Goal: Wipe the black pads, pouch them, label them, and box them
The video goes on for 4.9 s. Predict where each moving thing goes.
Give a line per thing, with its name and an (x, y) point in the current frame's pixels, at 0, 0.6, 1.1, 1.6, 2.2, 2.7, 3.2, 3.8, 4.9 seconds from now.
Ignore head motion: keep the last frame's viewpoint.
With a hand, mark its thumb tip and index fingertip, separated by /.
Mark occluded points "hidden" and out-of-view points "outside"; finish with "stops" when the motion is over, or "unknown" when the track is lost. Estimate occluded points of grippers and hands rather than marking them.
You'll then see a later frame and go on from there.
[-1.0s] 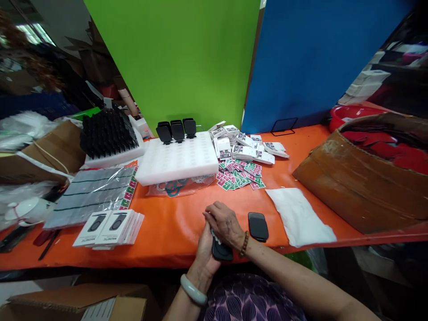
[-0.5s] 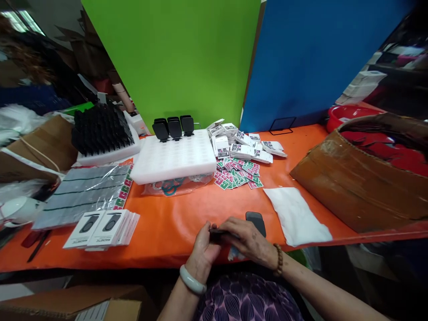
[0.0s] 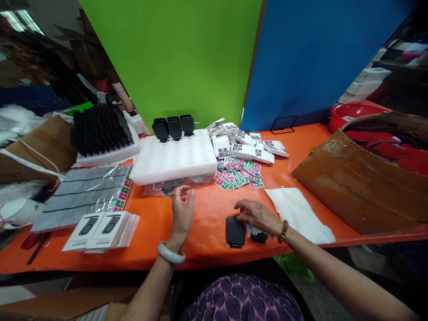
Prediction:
white and blue wiping cloth: (254, 231) (196, 133) (195, 126) (203, 119) (204, 196) (215, 197) (225, 197) (233, 215) (189, 261)
black folding pad: (188, 126) (188, 126) (184, 124) (188, 125) (201, 202) (212, 234) (217, 234) (214, 229) (210, 225)
left hand: (192, 190)/(189, 188) (185, 160)/(175, 154) (185, 159)/(176, 155) (184, 154)/(180, 152) (191, 197)/(200, 194) (203, 213)/(212, 208) (210, 217)/(220, 217) (205, 219)/(217, 220) (200, 219)/(207, 220)
right hand: (239, 214)/(234, 209) (189, 125)/(190, 122) (186, 118)/(187, 118) (192, 109)/(194, 110) (201, 185)/(198, 184) (195, 205)/(193, 207) (197, 204)/(201, 209) (213, 206)/(221, 206) (187, 266)/(178, 246)

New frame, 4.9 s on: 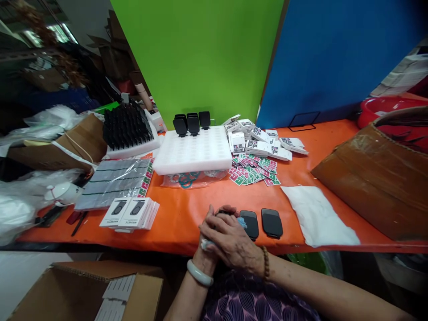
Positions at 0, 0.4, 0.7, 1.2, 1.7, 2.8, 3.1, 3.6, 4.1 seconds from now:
white and blue wiping cloth: (207, 243) (244, 220) (247, 249) (250, 224) (263, 229) (201, 128) (200, 129) (221, 125) hidden
black folding pad: (226, 215) (224, 234) (224, 233) (232, 226) (240, 226) hidden hidden (242, 229) (242, 229)
black folding pad: (194, 125) (194, 125) (194, 125) (194, 125) (194, 125) (194, 125) (191, 124) (202, 135) (214, 193)
left hand: (216, 209)/(223, 210) (222, 212)/(224, 212) (218, 216)/(220, 218) (234, 238)/(230, 211) (243, 242)/(239, 218) (197, 155)/(189, 151) (196, 154)/(189, 150) (191, 150)/(195, 151) (208, 190)/(219, 188)
right hand: (206, 247)/(197, 230) (231, 201)/(222, 196) (231, 230)/(223, 227) (236, 212)/(232, 204) (262, 226)/(249, 217) (194, 120)/(192, 119) (194, 118)/(189, 118) (208, 113)/(206, 111) unknown

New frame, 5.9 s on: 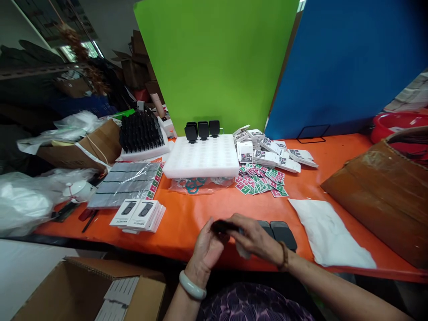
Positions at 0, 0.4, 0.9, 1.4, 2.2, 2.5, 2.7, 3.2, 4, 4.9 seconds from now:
white and blue wiping cloth: (242, 249) (253, 239) (249, 160) (224, 135) (241, 152) (237, 179) (239, 198) (251, 202) (244, 232) (226, 230)
black folding pad: (214, 128) (214, 128) (214, 128) (212, 128) (225, 154) (221, 192) (225, 193) (235, 233) (226, 229) (204, 234)
right hand: (229, 232)/(224, 230) (231, 228)/(231, 223) (239, 149)/(239, 152) (214, 125)/(215, 121) (228, 138)/(232, 139) (229, 165)/(230, 166) (220, 202)/(213, 195) (221, 205)/(216, 206) (230, 219)/(229, 220) (214, 220)/(213, 217)

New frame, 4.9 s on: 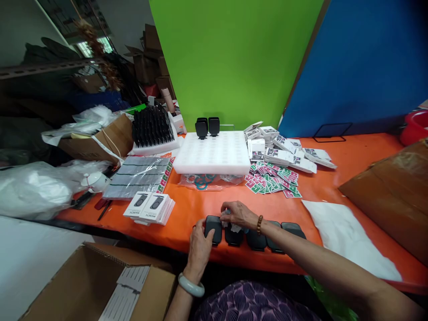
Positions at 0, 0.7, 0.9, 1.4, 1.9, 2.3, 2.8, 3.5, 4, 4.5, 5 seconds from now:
white and blue wiping cloth: (235, 227) (229, 137) (222, 129) (225, 118) (248, 172) (241, 207) (256, 181) (244, 214) (294, 225) (317, 220) (262, 156)
black folding pad: (214, 127) (214, 127) (214, 127) (214, 114) (235, 177) (243, 195) (255, 219) (241, 225) (272, 209) (289, 206) (285, 207)
left hand: (212, 228)/(207, 220) (214, 154)/(208, 147) (219, 153)/(211, 147) (220, 154)/(213, 149) (226, 169)/(238, 169) (237, 194)/(246, 189) (246, 210)/(258, 213) (232, 212)/(238, 212) (251, 208)/(260, 210) (248, 204)/(245, 204) (219, 160)/(214, 153)
right hand: (223, 217)/(222, 214) (225, 130)/(224, 128) (218, 122)/(217, 118) (219, 110)/(219, 108) (240, 159)/(240, 157) (237, 187)/(230, 180) (253, 175)/(252, 185) (249, 219)/(245, 222) (278, 208)/(271, 201) (290, 200)/(284, 195) (247, 149)/(246, 151)

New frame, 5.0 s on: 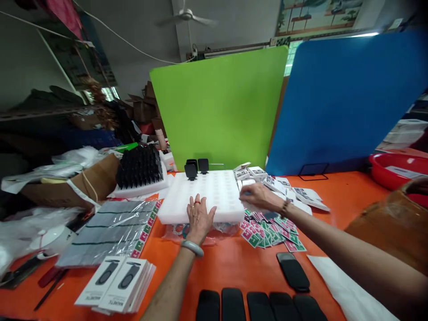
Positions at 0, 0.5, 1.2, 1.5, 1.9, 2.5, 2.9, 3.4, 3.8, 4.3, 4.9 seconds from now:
white and blue wiping cloth: (257, 206) (195, 174) (238, 218) (239, 252) (235, 269) (295, 301) (245, 292) (295, 319) (302, 274) (287, 236) (215, 174)
black folding pad: (191, 170) (190, 174) (219, 220) (226, 258) (248, 306) (255, 303) (248, 316) (256, 281) (269, 264) (269, 268) (269, 268)
left hand: (213, 208)/(207, 199) (217, 203)/(210, 199) (200, 214)/(217, 214) (214, 248)/(225, 248) (232, 272)/(249, 275) (236, 282)/(251, 298) (235, 284)/(242, 289) (239, 280)/(246, 284) (236, 261)/(234, 258) (221, 227)/(219, 220) (217, 204)/(209, 197)
right hand: (241, 197)/(241, 200) (192, 172)/(191, 169) (221, 202)/(226, 200) (231, 243)/(228, 234) (232, 250)/(224, 250) (259, 250)/(264, 268) (255, 309)/(248, 305) (267, 287)/(259, 280) (273, 261)/(269, 255) (256, 216)/(263, 220) (206, 165)/(206, 161)

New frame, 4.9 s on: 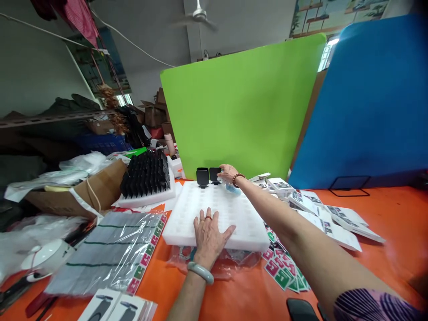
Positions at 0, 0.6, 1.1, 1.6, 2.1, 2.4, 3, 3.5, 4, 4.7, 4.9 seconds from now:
white and blue wiping cloth: (229, 185) (233, 178) (277, 244) outside (274, 320) outside outside outside (304, 303) (214, 186) (214, 185)
black folding pad: (215, 175) (225, 164) (243, 235) (258, 289) outside outside outside (275, 303) (277, 311) stops
left hand: (234, 226)/(224, 215) (238, 228)/(225, 213) (223, 232)/(238, 235) outside/(265, 316) outside outside outside outside (226, 258)/(223, 248) (220, 212)/(211, 205) (220, 211)/(211, 204)
right hand: (219, 174)/(218, 170) (228, 162)/(226, 161) (251, 216)/(261, 218) outside (269, 301)/(274, 318) outside outside (294, 319)/(283, 305) (273, 269)/(268, 265) (203, 177)/(202, 173) (205, 168)/(204, 167)

